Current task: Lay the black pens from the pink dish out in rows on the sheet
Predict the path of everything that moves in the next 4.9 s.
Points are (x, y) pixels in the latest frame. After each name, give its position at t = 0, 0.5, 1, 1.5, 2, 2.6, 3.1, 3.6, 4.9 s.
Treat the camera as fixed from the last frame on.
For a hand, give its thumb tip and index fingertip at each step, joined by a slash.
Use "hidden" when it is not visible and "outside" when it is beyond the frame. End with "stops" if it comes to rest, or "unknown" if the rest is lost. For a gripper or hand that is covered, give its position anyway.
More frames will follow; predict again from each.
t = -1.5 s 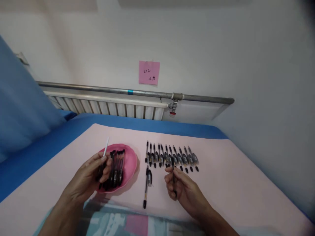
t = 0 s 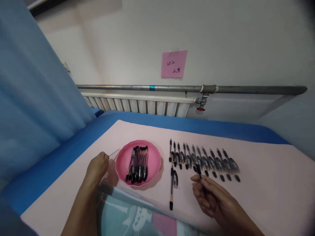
thin pen refill with black end: (111, 155) (116, 172) stops
black gel pen: (203, 184) (202, 186) (222, 188) (207, 197) (201, 195) (206, 200) (204, 181) (210, 179) (211, 197)
clear and black pen cap: hidden hidden (198, 187) (189, 196) (183, 186) (189, 189) (182, 175) (192, 183) (206, 223)
right hand: (201, 177)/(194, 177) (200, 177)/(193, 179) (228, 199)/(213, 184) (220, 203)/(208, 193) (206, 204)/(197, 198) (207, 204)/(200, 206) (220, 187)/(214, 185) (229, 176)/(220, 175) (210, 181)/(210, 193)

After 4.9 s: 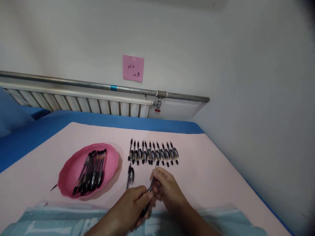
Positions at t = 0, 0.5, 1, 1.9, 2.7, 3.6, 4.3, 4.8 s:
black gel pen: (153, 182) (167, 168) (160, 168) (156, 178) (154, 173) (134, 187) (132, 186) (132, 186)
clear and black pen cap: (147, 205) outside (144, 219) (135, 193) (117, 169) (116, 170) (122, 180) (137, 189)
left hand: (154, 189)/(153, 206) (161, 204)/(159, 222) (160, 225)/(160, 234) (150, 195)/(142, 201) (129, 164)/(128, 172) (127, 164)/(124, 174) (128, 165)/(133, 168) (139, 173)/(145, 175)
right hand: (153, 168)/(154, 178) (167, 156)/(169, 165) (167, 157)/(166, 160) (156, 170)/(157, 177) (154, 175)/(152, 172) (136, 191)/(131, 189) (145, 181)/(140, 181) (140, 188)/(133, 187)

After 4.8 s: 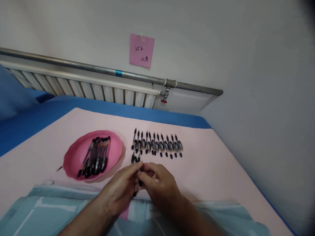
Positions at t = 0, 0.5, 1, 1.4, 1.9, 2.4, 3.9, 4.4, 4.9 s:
clear and black pen cap: (141, 177) (145, 165) (141, 165) stops
black gel pen: hidden hidden hidden hidden (87, 156) (136, 160) (146, 178) (144, 181) (140, 182)
clear and black pen cap: hidden hidden hidden hidden hidden (147, 151) (169, 161) (161, 169) (155, 169)
left hand: (144, 163)/(150, 165) (127, 149)/(132, 151) (132, 151)/(135, 153) (87, 138)/(89, 139) (91, 150)/(91, 149) (136, 159)/(134, 166) (151, 177)/(148, 183) (151, 180)/(146, 184) (150, 177)/(145, 185)
right hand: (145, 177)/(137, 175) (147, 163)/(146, 161) (144, 167)/(142, 164) (146, 163)/(145, 165) (146, 165)/(145, 168) (153, 158)/(148, 157) (171, 154)/(166, 159) (158, 160)/(158, 170) (153, 162)/(153, 171)

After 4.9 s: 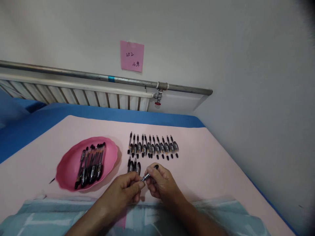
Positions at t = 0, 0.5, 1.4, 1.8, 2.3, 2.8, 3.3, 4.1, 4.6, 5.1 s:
black gel pen: (136, 187) (135, 187) (131, 184) (132, 186) (151, 180) (140, 179) stops
clear and black pen cap: (151, 172) (149, 173) (151, 176) (142, 182) (139, 180) (136, 178) (134, 177) (136, 174) (145, 167) (146, 169)
left hand: (145, 181)/(141, 190) (146, 181)/(140, 190) (139, 168)/(143, 175) (140, 171)/(144, 180) (137, 171)/(137, 176) (131, 168)/(132, 170) (138, 180)/(138, 168) (136, 175)/(137, 156) (139, 174)/(135, 158) (135, 171)/(134, 158)
right hand: (147, 165)/(148, 175) (148, 164)/(148, 174) (145, 171)/(148, 176) (151, 167)/(153, 173) (149, 163)/(152, 170) (141, 173)/(143, 172) (144, 180)/(135, 175) (144, 174)/(141, 176) (147, 166)/(146, 170) (147, 166)/(146, 167)

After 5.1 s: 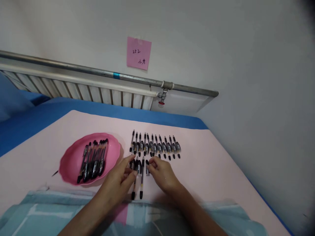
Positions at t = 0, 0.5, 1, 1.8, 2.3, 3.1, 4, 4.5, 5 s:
black gel pen: hidden hidden hidden (84, 160) (132, 168) (141, 181) (134, 187) (134, 186) (141, 194)
clear and black pen cap: hidden hidden hidden hidden (140, 156) (152, 168) (158, 166) (158, 166) (148, 190)
left hand: (137, 169)/(136, 157) (137, 169)/(136, 157) (137, 170)/(138, 159) (86, 154)/(88, 147) (137, 168)/(135, 165) (147, 175)/(145, 184) (142, 170)/(141, 177) (142, 171)/(139, 176) (144, 172)/(139, 172)
right hand: (149, 165)/(148, 166) (150, 165)/(149, 168) (149, 164)/(147, 168) (150, 163)/(150, 168) (151, 162)/(147, 164) (149, 163)/(151, 173) (157, 161)/(158, 168) (157, 162)/(157, 165) (141, 187)/(141, 186)

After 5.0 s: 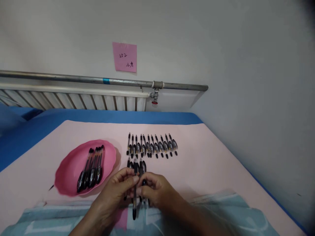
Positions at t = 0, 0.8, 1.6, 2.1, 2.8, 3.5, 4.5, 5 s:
black gel pen: (135, 196) (153, 177) (148, 177) stops
clear and black pen cap: (145, 191) (158, 182) (158, 166) (155, 168) (154, 165) (150, 166) (148, 167) (148, 167)
left hand: (139, 174)/(135, 175) (138, 172)/(138, 173) (138, 173)/(138, 174) (137, 174)/(137, 175) (139, 176)/(139, 177) (141, 178)/(140, 178) (94, 154)/(96, 152) (87, 163)/(88, 159)
right hand: (138, 189)/(138, 188) (152, 174)/(154, 179) (156, 160)/(157, 165) (157, 170)/(152, 167) (158, 164)/(153, 160) (154, 163)/(148, 158) (154, 160)/(151, 160) (153, 161)/(150, 161)

